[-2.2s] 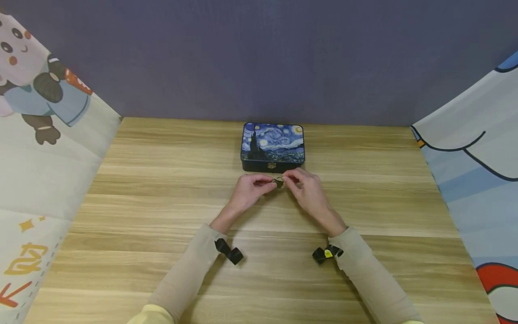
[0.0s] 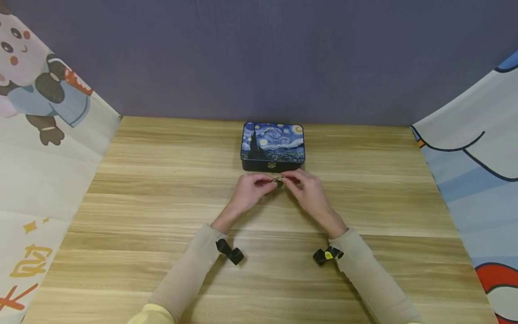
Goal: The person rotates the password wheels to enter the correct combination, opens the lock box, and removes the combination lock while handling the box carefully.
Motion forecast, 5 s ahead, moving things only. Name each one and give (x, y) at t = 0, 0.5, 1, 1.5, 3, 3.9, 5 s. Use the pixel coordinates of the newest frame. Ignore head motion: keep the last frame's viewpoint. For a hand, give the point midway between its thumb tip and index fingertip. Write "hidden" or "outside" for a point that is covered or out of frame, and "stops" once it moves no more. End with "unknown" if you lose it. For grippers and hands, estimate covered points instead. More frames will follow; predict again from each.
small metal combination padlock: (278, 182) (279, 182) (280, 181) (279, 181) (293, 183) (305, 182) (312, 180)
left hand: (278, 183) (278, 182) (278, 182) (279, 182) (291, 184) (303, 183) (311, 180)
right hand: (285, 179) (286, 180) (285, 183) (286, 183) (302, 184) (313, 183) (321, 180)

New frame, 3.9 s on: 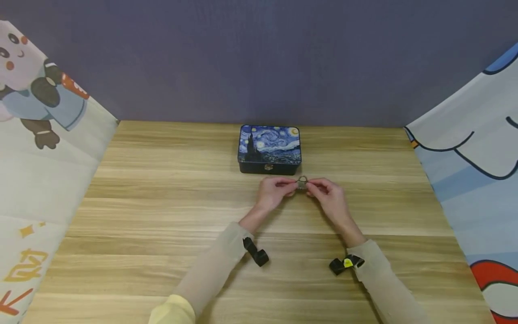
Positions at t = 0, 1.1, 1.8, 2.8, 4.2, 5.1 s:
small metal combination padlock: (302, 184) (309, 181) (311, 179) stops
left hand: (300, 184) (308, 181) (311, 180) stops
right hand: (310, 184) (317, 181) (321, 177) stops

